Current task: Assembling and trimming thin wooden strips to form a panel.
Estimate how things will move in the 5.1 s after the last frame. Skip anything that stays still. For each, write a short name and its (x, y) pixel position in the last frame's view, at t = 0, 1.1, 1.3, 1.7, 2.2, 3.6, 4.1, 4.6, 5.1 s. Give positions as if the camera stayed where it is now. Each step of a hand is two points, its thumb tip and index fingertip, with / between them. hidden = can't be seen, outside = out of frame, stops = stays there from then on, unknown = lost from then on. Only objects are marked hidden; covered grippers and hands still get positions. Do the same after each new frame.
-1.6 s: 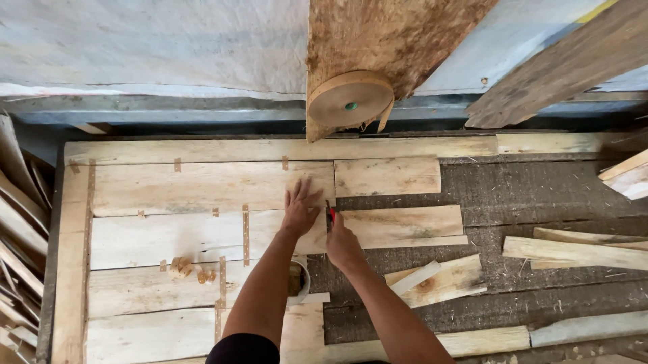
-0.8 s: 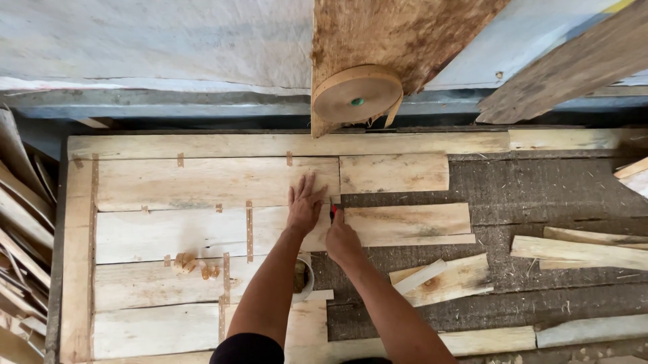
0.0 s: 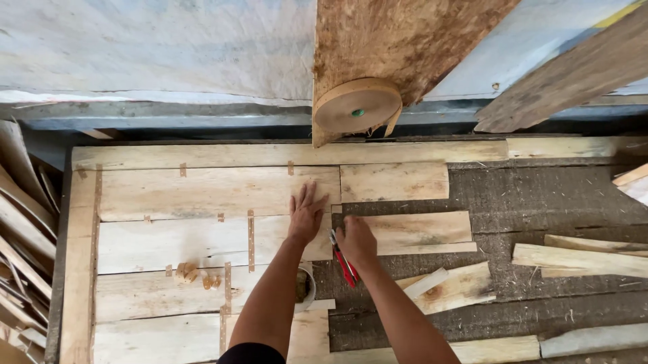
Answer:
short strip of brown paper tape: hidden hidden hidden hidden (284, 324) (284, 324) (275, 309) (269, 312) (293, 295)
tiny veneer offcut: (336, 209) (334, 206) (336, 207) (362, 234) (369, 302) hidden hidden hidden hidden
left hand: (320, 211)/(328, 195) (319, 210)/(327, 194) (318, 211)/(326, 194) (320, 213)/(323, 201) (364, 276)/(362, 266) (290, 305)/(276, 290) (280, 305)/(270, 291) (267, 292)/(264, 291) (285, 285)/(281, 277)
right hand: (336, 233)/(345, 231) (332, 210)/(335, 201) (337, 210)/(339, 205) (365, 231)/(364, 229) (371, 299)/(369, 294) (348, 303)/(348, 289) (327, 273)/(328, 266) (324, 267)/(328, 262) (321, 270)/(330, 257)

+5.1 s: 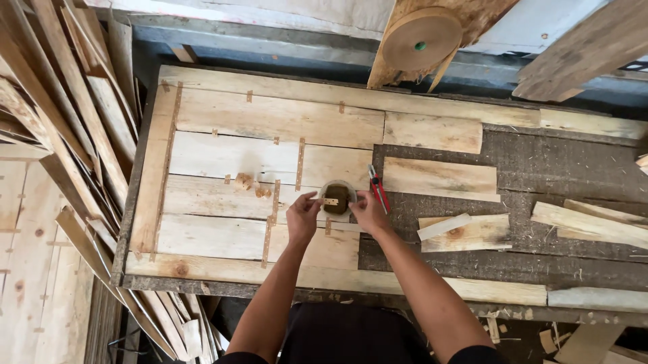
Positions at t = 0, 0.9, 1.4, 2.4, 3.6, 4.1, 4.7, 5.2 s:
red utility knife: (378, 189) (378, 189) (378, 189) (378, 189) (378, 189) (378, 189) (381, 190) (392, 225)
long wide veneer piece: (440, 177) (440, 177) (440, 177) (440, 177) (443, 168) stops
short strip of brown paper tape: (329, 202) (341, 205) (344, 196) (369, 202) (406, 188) (409, 184) hidden hidden
left hand: (321, 200)/(317, 195) (332, 204)/(330, 203) (330, 197)/(328, 198) (352, 205)/(350, 206) (390, 195)/(383, 192) (391, 193)/(388, 189) (378, 191)/(375, 191) (381, 195)/(379, 194)
right hand: (350, 202)/(359, 194) (342, 205)/(350, 205) (347, 194)/(357, 180) (365, 202)/(364, 203) (413, 192)/(407, 160) (407, 187)/(402, 154) (379, 198)/(383, 195) (387, 210)/(385, 196)

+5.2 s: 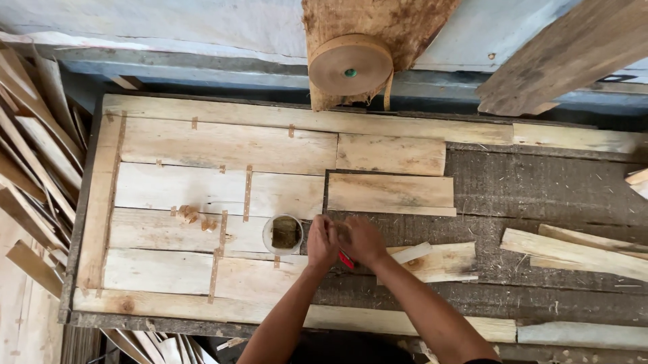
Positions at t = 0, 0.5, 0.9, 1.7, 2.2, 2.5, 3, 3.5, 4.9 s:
short strip of brown paper tape: hidden (350, 221) (352, 218) (352, 219) (352, 220) (352, 220) (353, 220) (351, 222) (297, 232)
left hand: (331, 224)/(329, 222) (341, 218)/(338, 218) (344, 216)/(340, 214) (343, 216)/(340, 213) (344, 218)/(341, 215) (344, 218)/(341, 216) (344, 218)/(341, 215) (342, 220)/(339, 220) (285, 235)/(286, 237)
right hand: (337, 240)/(337, 224) (363, 214)/(363, 183) (361, 213)/(360, 177) (359, 213)/(358, 174) (360, 212)/(357, 175) (359, 213)/(356, 176) (359, 212)/(356, 176) (359, 211)/(359, 177) (300, 235)/(311, 218)

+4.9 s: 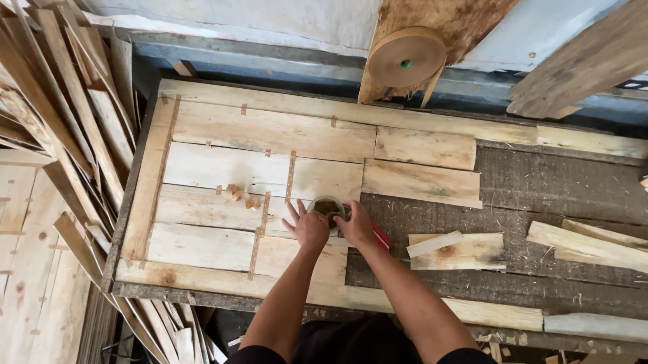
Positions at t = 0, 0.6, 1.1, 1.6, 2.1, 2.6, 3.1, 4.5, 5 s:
short strip of brown paper tape: (332, 214) (329, 207) (330, 207) (331, 207) (329, 211) (330, 217) (331, 211) (336, 206) (367, 204)
left hand: (321, 217)/(321, 219) (320, 214)/(319, 215) (322, 215)/(321, 215) (321, 216)/(318, 216) (326, 220)/(321, 219) (328, 230)/(321, 231) (325, 223)/(324, 223) (331, 216)/(328, 218) (360, 217)/(358, 217)
right hand: (334, 218)/(346, 203) (328, 212)/(341, 202) (326, 210)/(341, 202) (326, 212)/(342, 205) (328, 210)/(344, 205) (329, 208)/(345, 206) (342, 197)/(345, 204) (347, 202)/(353, 203) (376, 196)/(376, 188)

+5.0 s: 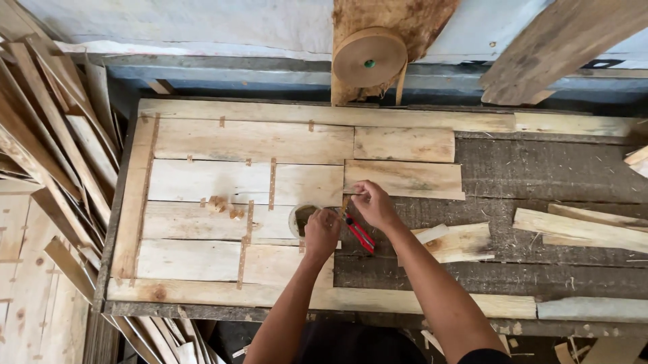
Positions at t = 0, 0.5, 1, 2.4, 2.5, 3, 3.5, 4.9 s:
short strip of brown paper tape: (344, 205) (345, 213) (345, 216) hidden hidden (325, 213) (341, 200) (359, 145)
left hand: (338, 218)/(336, 219) (344, 223)/(340, 224) (342, 224)/(339, 221) (320, 226)/(311, 232) (320, 226)/(311, 233) (323, 221)/(319, 224) (339, 209)/(335, 210) (343, 152)/(340, 133)
right hand: (352, 196)/(352, 189) (350, 219)/(351, 212) (344, 225)/(350, 222) (316, 223)/(333, 206) (315, 222)/(334, 206) (333, 198)/(337, 202) (345, 196)/(345, 200) (360, 139)/(361, 144)

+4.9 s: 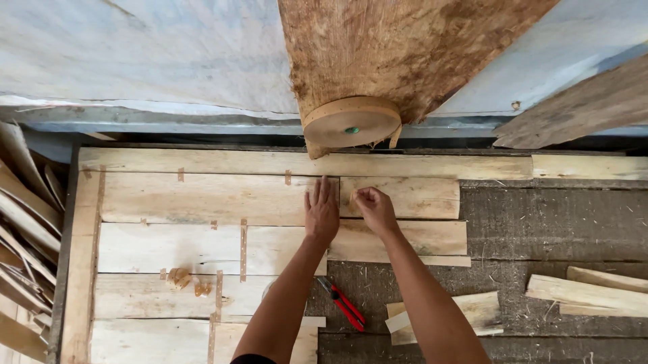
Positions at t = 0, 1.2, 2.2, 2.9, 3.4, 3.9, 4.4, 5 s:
short strip of brown paper tape: (353, 200) (360, 195) (372, 193) (369, 194) (368, 198) stops
left hand: (333, 204)/(331, 180) (346, 201)/(327, 186) (346, 200)/(327, 183) (345, 201)/(328, 179) (345, 201)/(333, 180) (345, 200)/(332, 179) (343, 220)/(339, 183) (344, 218)/(342, 186)
right hand: (354, 194)/(355, 196) (359, 192)/(362, 192) (374, 188)/(374, 188) (372, 189)/(373, 190) (370, 192)/(373, 193) (369, 191)/(372, 192) (368, 197)/(373, 197) (367, 198)/(371, 198)

